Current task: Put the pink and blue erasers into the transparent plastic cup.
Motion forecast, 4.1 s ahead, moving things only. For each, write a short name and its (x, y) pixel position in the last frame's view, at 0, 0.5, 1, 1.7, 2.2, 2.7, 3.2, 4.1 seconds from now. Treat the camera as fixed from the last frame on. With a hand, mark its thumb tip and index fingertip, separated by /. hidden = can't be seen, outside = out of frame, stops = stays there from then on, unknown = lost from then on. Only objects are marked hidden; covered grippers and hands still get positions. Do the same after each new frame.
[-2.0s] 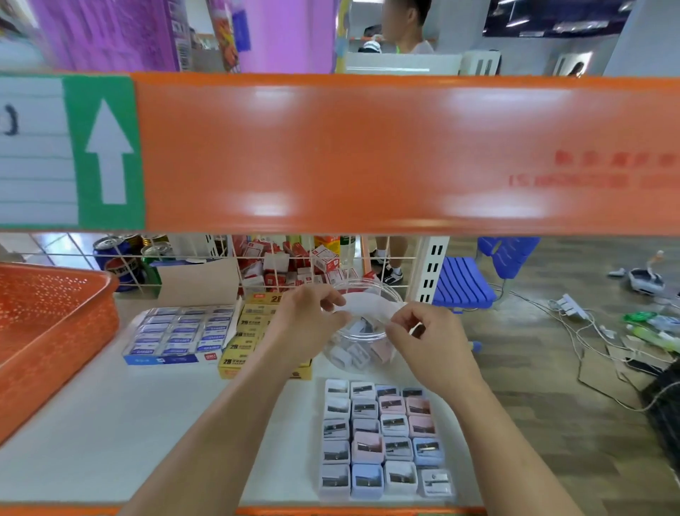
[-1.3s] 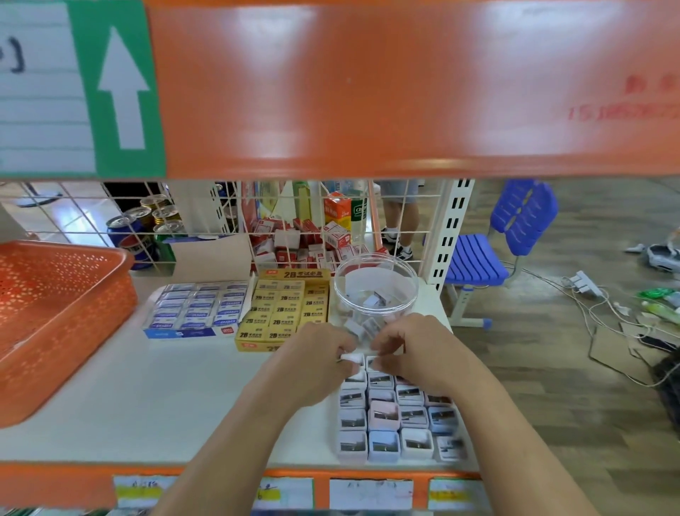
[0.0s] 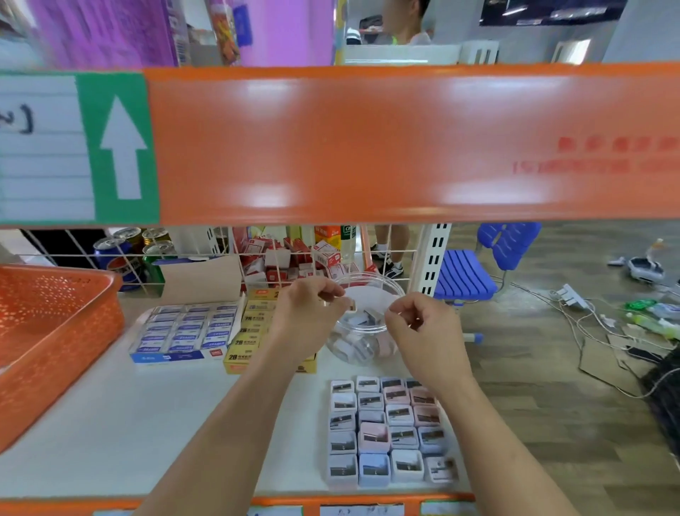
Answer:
pink pencil sharpener: (396, 395) (396, 395) (391, 385) (381, 331) hidden hidden hidden hidden
pink pencil sharpener: (373, 436) (373, 436) (373, 436) (373, 436) (373, 436) (373, 436) (373, 436) (364, 369)
left hand: (348, 293)/(343, 289) (366, 341)/(361, 349) (381, 403)/(374, 386) (353, 326)/(344, 325) (348, 305)/(339, 307) (359, 300)/(351, 306) (398, 401)/(387, 394) (384, 371)/(377, 365)
right hand: (389, 314)/(387, 320) (378, 364)/(388, 378) (385, 390)/(381, 384) (386, 321)/(380, 320) (387, 294)/(380, 293) (402, 316)/(399, 321) (402, 373)/(411, 381) (426, 379)/(413, 388)

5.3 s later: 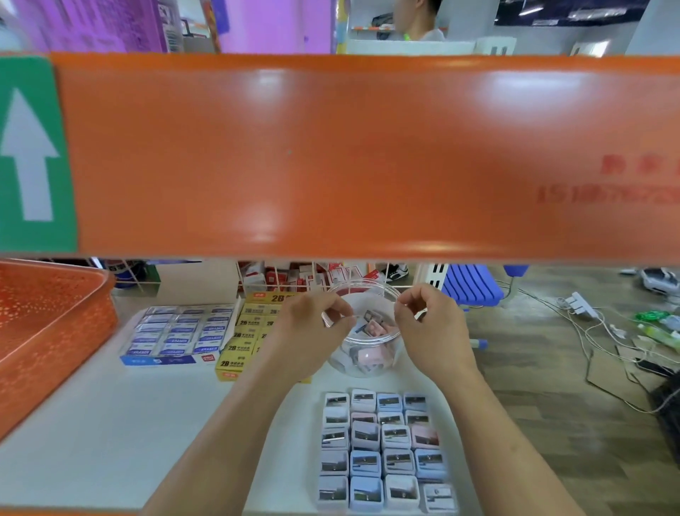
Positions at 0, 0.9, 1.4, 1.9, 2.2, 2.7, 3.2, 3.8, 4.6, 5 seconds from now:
white pencil sharpener: (336, 417) (340, 413) (343, 397) (346, 331) (347, 309) hidden hidden hidden hidden hidden
blue pencil sharpener: (390, 401) (386, 399) (383, 398) (372, 318) (372, 311) hidden hidden hidden hidden hidden
white pencil sharpener: (337, 401) (337, 401) (337, 401) (337, 401) (337, 401) (337, 401) (339, 399) (340, 402) (333, 332) hidden
white pencil sharpener: (363, 399) (363, 399) (363, 399) (363, 399) (363, 399) (363, 399) (360, 400) (363, 382) (369, 328) hidden
left hand: (353, 316)/(354, 313) (347, 419)/(337, 411) (348, 386)/(348, 381) (346, 324)/(345, 324) (349, 301)/(342, 297) (342, 319)/(340, 324) (348, 387)/(335, 390) (330, 384)/(326, 402) (329, 319)/(324, 327) (353, 296)/(350, 298)
right hand: (401, 301)/(397, 306) (384, 391)/(376, 395) (391, 376)/(389, 388) (377, 303)/(378, 305) (381, 300)/(378, 307) (375, 324)/(382, 340) (360, 389)/(363, 402) (375, 370)/(371, 388) (378, 305)/(376, 310) (405, 313)/(402, 324)

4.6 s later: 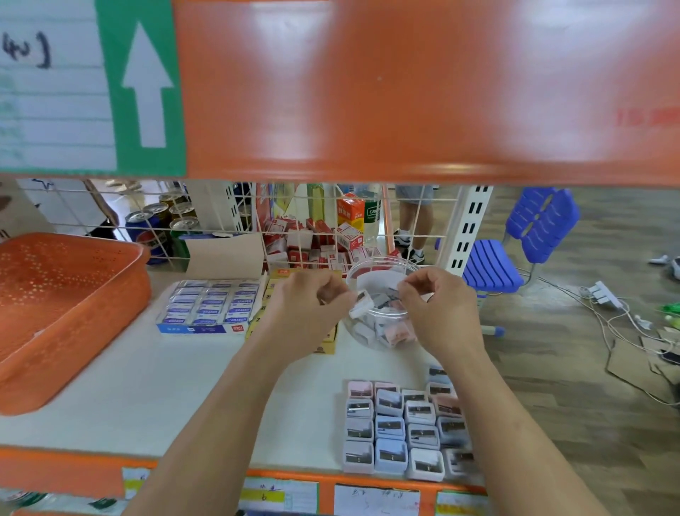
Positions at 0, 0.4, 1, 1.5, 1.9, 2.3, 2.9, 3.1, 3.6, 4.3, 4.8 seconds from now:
blue pencil sharpener: (389, 402) (389, 402) (389, 402) (390, 393) (381, 379) (372, 372) (363, 316) (370, 295) hidden hidden hidden
blue pencil sharpener: (437, 373) (437, 373) (431, 373) (426, 373) (417, 358) (400, 337) (398, 299) hidden hidden hidden hidden
pink pencil sharpener: (360, 389) (360, 389) (360, 389) (360, 389) (360, 389) (360, 389) (360, 389) (360, 389) (360, 389) (360, 388) (356, 366)
pink pencil sharpener: (386, 388) (386, 388) (386, 388) (386, 388) (386, 388) (386, 388) (386, 388) (386, 388) (386, 388) (387, 388) (382, 347)
left hand: (356, 290)/(350, 298) (378, 270)/(375, 272) (396, 358)/(386, 361) (398, 383)/(386, 386) (381, 366)/(378, 369) (386, 375)/(365, 376) (380, 315)/(368, 320) (386, 294)/(378, 293) (390, 289)/(381, 275) (353, 370)/(356, 383) (348, 353)/(350, 369)
right hand: (403, 279)/(401, 283) (430, 287)/(427, 298) (417, 358)/(430, 363) (440, 366)/(427, 370) (426, 347)/(421, 355) (406, 322)/(403, 331) (406, 286)/(405, 288) (419, 286)/(415, 286) (429, 321)/(424, 326) (395, 374)/(389, 380) (392, 338)/(393, 352)

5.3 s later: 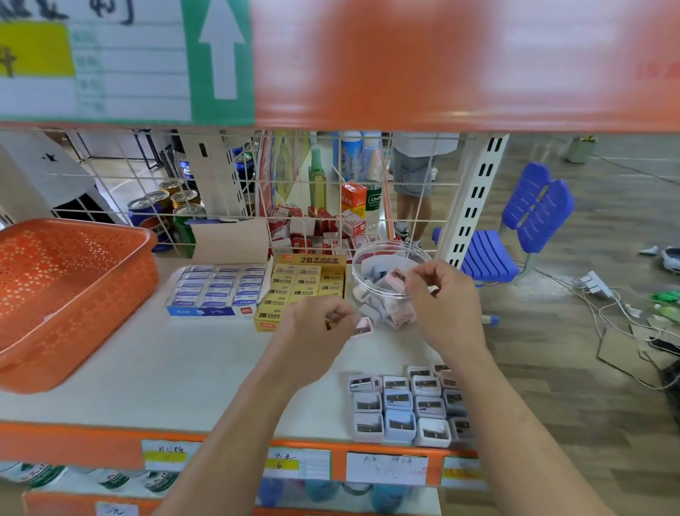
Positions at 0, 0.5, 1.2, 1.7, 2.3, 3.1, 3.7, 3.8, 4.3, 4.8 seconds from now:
pink pencil sharpener: (362, 327) (378, 283) hidden hidden hidden hidden hidden hidden hidden hidden
white pencil sharpener: (419, 372) (419, 372) (419, 372) (419, 370) (406, 351) (387, 276) hidden hidden hidden hidden
white pencil sharpener: (445, 367) (445, 367) (445, 367) (443, 365) (437, 316) hidden hidden hidden hidden hidden
white pencil sharpener: (426, 385) (426, 385) (426, 385) (426, 385) (426, 385) (426, 385) (426, 385) (426, 385) (422, 380) (409, 300)
left hand: (356, 313)/(359, 324) (371, 268)/(373, 278) (388, 272)/(388, 277) (423, 355)/(413, 353) (393, 334)/(392, 346) (383, 268)/(383, 277) (387, 305)/(376, 319) (386, 321)/(373, 334) (379, 368)/(367, 377) (364, 369)/(368, 369)
right hand: (411, 271)/(405, 276) (429, 273)/(425, 273) (430, 328)/(438, 345) (440, 355)/(435, 362) (439, 306)/(439, 319) (446, 266)/(443, 268) (420, 337)/(446, 356) (414, 344)/(437, 361) (411, 357)/(432, 381) (410, 286)/(409, 288)

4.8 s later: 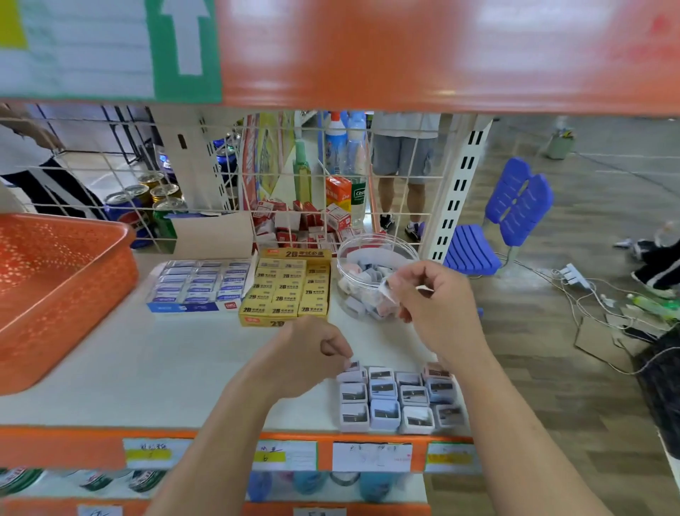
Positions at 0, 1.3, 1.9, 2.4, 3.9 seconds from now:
left hand: (348, 360)/(352, 360) (368, 247)/(371, 246) (376, 350)/(369, 347) (363, 364)/(358, 364) (368, 233)/(368, 237)
right hand: (392, 277)/(392, 279) (420, 294)/(415, 303) (407, 358)/(422, 370) (413, 346)/(411, 354) (429, 268)/(425, 278)

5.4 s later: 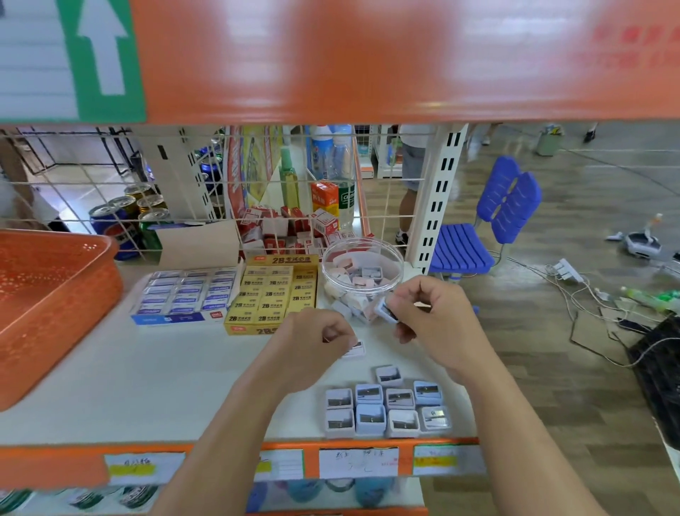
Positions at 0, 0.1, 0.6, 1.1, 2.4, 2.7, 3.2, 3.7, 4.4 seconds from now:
white pencil sharpener: (354, 349) (352, 346) (342, 331) (347, 270) hidden hidden hidden hidden hidden
blue pencil sharpener: (387, 310) (381, 294) (375, 270) hidden hidden hidden hidden hidden hidden
white pencil sharpener: (388, 375) (388, 375) (388, 375) (388, 375) (385, 355) (383, 338) (369, 274) hidden hidden
blue pencil sharpener: (369, 393) (369, 393) (369, 393) (369, 393) (371, 393) (368, 392) (361, 380) (340, 332) hidden
left hand: (353, 337)/(356, 345) (351, 333)/(352, 342) (341, 320)/(341, 328) (348, 267)/(349, 274) (378, 386)/(365, 389) (377, 378)/(361, 390) (361, 361)/(359, 375) (340, 316)/(339, 330) (358, 238)/(353, 244)
right hand: (390, 298)/(393, 305) (387, 290)/(388, 287) (378, 262)/(383, 255) (397, 264)/(396, 262) (385, 338)/(386, 352) (387, 323)/(383, 331) (377, 267)/(382, 269) (377, 261)/(374, 260) (405, 301)/(406, 311)

